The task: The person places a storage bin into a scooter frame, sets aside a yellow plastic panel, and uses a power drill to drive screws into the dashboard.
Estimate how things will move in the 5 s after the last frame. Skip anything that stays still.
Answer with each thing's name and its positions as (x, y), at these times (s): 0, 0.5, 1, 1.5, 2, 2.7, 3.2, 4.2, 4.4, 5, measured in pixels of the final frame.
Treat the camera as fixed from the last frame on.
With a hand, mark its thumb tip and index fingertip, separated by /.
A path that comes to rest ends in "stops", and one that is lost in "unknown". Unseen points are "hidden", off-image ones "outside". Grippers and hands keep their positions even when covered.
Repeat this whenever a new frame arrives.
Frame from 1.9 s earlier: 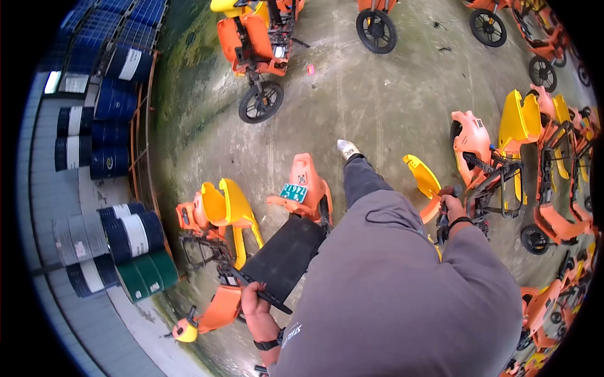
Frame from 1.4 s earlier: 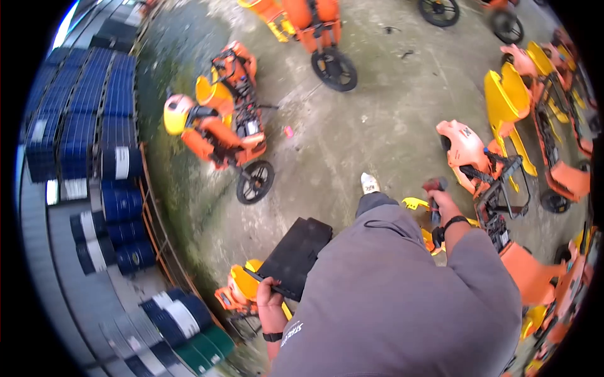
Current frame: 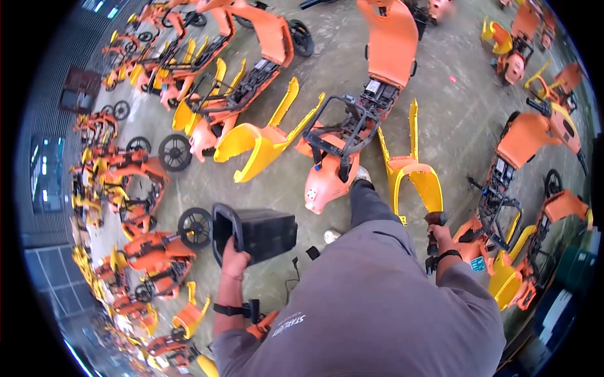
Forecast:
black plastic storage bin: (253, 236) (295, 100) (330, 102) (331, 100) (325, 93) stops
red and black power drill: (435, 231) (447, 202) (437, 236) (433, 258) (430, 183) (303, 184) (303, 190) (302, 201) (303, 192) (311, 188)
yellow and orange forked plastic panel: (409, 172) (409, 172) (409, 172) (409, 172) (409, 172) (409, 172) (408, 169) (432, 194) (440, 204) (446, 213)
left hand: (250, 253)/(241, 230) (273, 123)/(295, 101) (321, 73)/(339, 70) (306, 107)/(316, 84) (312, 177)/(318, 162) (303, 201)/(298, 189) (266, 250)/(259, 244) (305, 217)/(300, 209) (305, 207)/(299, 199) (309, 204)/(306, 196)
right hand: (431, 227)/(432, 225) (443, 198)/(444, 199) (436, 231)/(437, 230) (435, 250)/(437, 248) (425, 187)/(428, 185) (427, 182)/(422, 184) (414, 167)/(412, 173) (449, 206)/(444, 206) (456, 215)/(453, 214) (464, 221)/(460, 225)

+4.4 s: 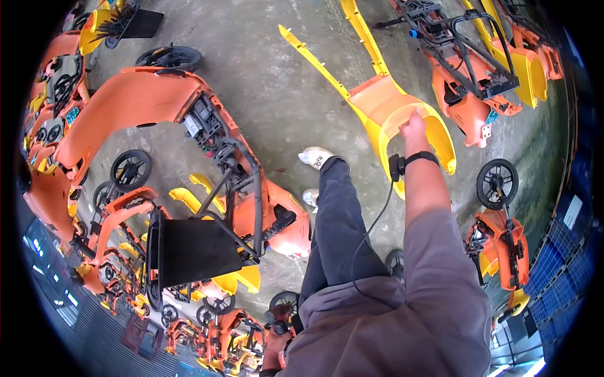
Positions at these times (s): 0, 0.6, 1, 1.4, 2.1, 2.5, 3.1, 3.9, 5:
red and black power drill: (280, 320) (279, 312) (276, 310) (239, 308) (214, 291) (189, 314) (131, 326) (161, 334) (152, 326)
yellow and orange forked plastic panel: (387, 106) (404, 107) (402, 101) stops
left hand: (293, 331)/(285, 324) (292, 326)/(285, 319) (288, 322)/(280, 315) (263, 320)/(250, 310) (229, 297)/(215, 286) (220, 317)/(201, 306) (146, 332)/(131, 319) (165, 335)/(153, 327) (158, 331)/(153, 321)
right hand: (417, 106)/(413, 105) (434, 104)/(432, 107) (392, 150)/(393, 149) (320, 237)/(321, 209) (235, 211)/(238, 174) (457, 102)/(460, 99) (158, 47)/(169, 33) unknown

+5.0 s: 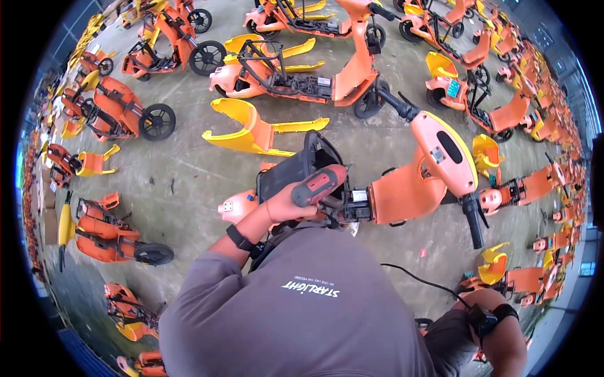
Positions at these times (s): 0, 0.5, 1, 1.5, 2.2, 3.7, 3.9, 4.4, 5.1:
red and black power drill: (318, 186) (292, 191) (294, 189) (369, 162) (419, 140) (427, 139) (430, 134) (425, 135) (421, 135)
left hand: (317, 209)/(321, 197) (290, 214)/(305, 197) (297, 208)/(307, 195) (368, 186)/(380, 170) (420, 161)/(422, 152) (420, 147)/(430, 135) (423, 143)/(435, 134) (419, 147)/(426, 137) (416, 147)/(426, 134)

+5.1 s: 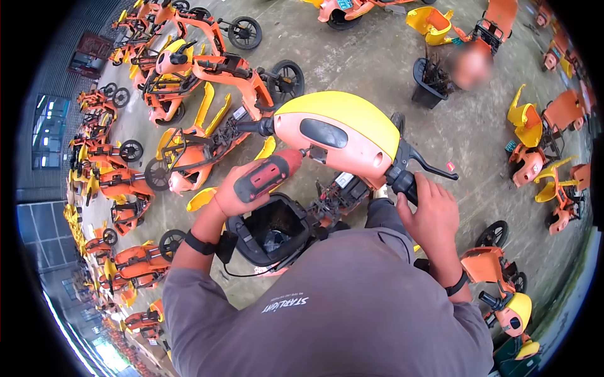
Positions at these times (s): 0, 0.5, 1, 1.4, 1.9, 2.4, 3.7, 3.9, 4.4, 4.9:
red and black power drill: (267, 175) (270, 172) (270, 171) (271, 172) (272, 170) (231, 204) (229, 254) (247, 228) (269, 189) (271, 187)
left hand: (270, 195)/(276, 163) (272, 193)/(276, 163) (273, 194)/(278, 169) (273, 191)/(279, 168) (272, 191)/(274, 171) (239, 228)/(242, 208) (241, 270)/(237, 250) (260, 248)/(258, 224) (284, 207)/(286, 188) (283, 207)/(284, 182)
right hand: (407, 194)/(421, 171) (407, 194)/(420, 173) (407, 194)/(421, 174) (407, 195)/(421, 176) (321, 156)/(317, 141) (293, 176)/(291, 170) (302, 191)/(306, 181) (304, 209)/(305, 203) (296, 184)/(285, 185) (299, 181)/(288, 179)

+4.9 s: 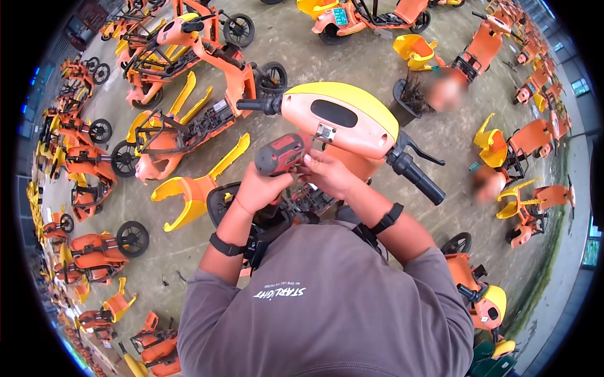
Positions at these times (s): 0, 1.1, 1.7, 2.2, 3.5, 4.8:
red and black power drill: (281, 155) (282, 147) (218, 187) (226, 202) (300, 144) (301, 137)
left hand: (292, 176)/(295, 152) (285, 167)/(286, 154) (228, 212)/(232, 189) (235, 222)/(235, 200) (303, 164)/(307, 142) (298, 155)/(313, 130)
right hand: (309, 153)/(294, 152) (330, 138)/(330, 126) (298, 162)/(298, 156) (317, 140)/(314, 133) (393, 123)/(395, 120) (390, 123)/(394, 124)

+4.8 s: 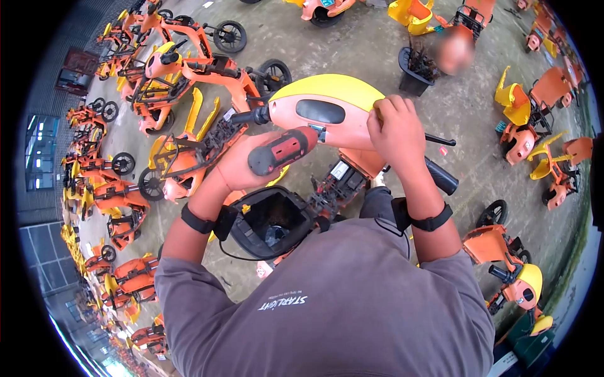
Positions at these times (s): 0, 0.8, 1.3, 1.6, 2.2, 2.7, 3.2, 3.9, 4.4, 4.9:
red and black power drill: (282, 151) (283, 150) (288, 144) (286, 142) (197, 245) (215, 229) (275, 170) (280, 167) (289, 168) (282, 165)
left hand: (283, 170)/(293, 140) (283, 171)/(285, 157) (291, 167)/(289, 159) (289, 167)/(288, 159) (213, 263)/(207, 241) (230, 245)/(225, 222) (289, 191)/(291, 173) (292, 188)/(293, 164) (294, 187)/(293, 163) (274, 177)/(288, 150)
right hand: (379, 111)/(384, 111) (328, 132)/(327, 123) (329, 132)/(328, 124) (326, 130)/(325, 124) (272, 201)/(262, 193) (325, 120)/(320, 111) (382, 104)/(383, 97) (381, 105)/(381, 100) (381, 107)/(381, 101) (381, 107)/(381, 105)

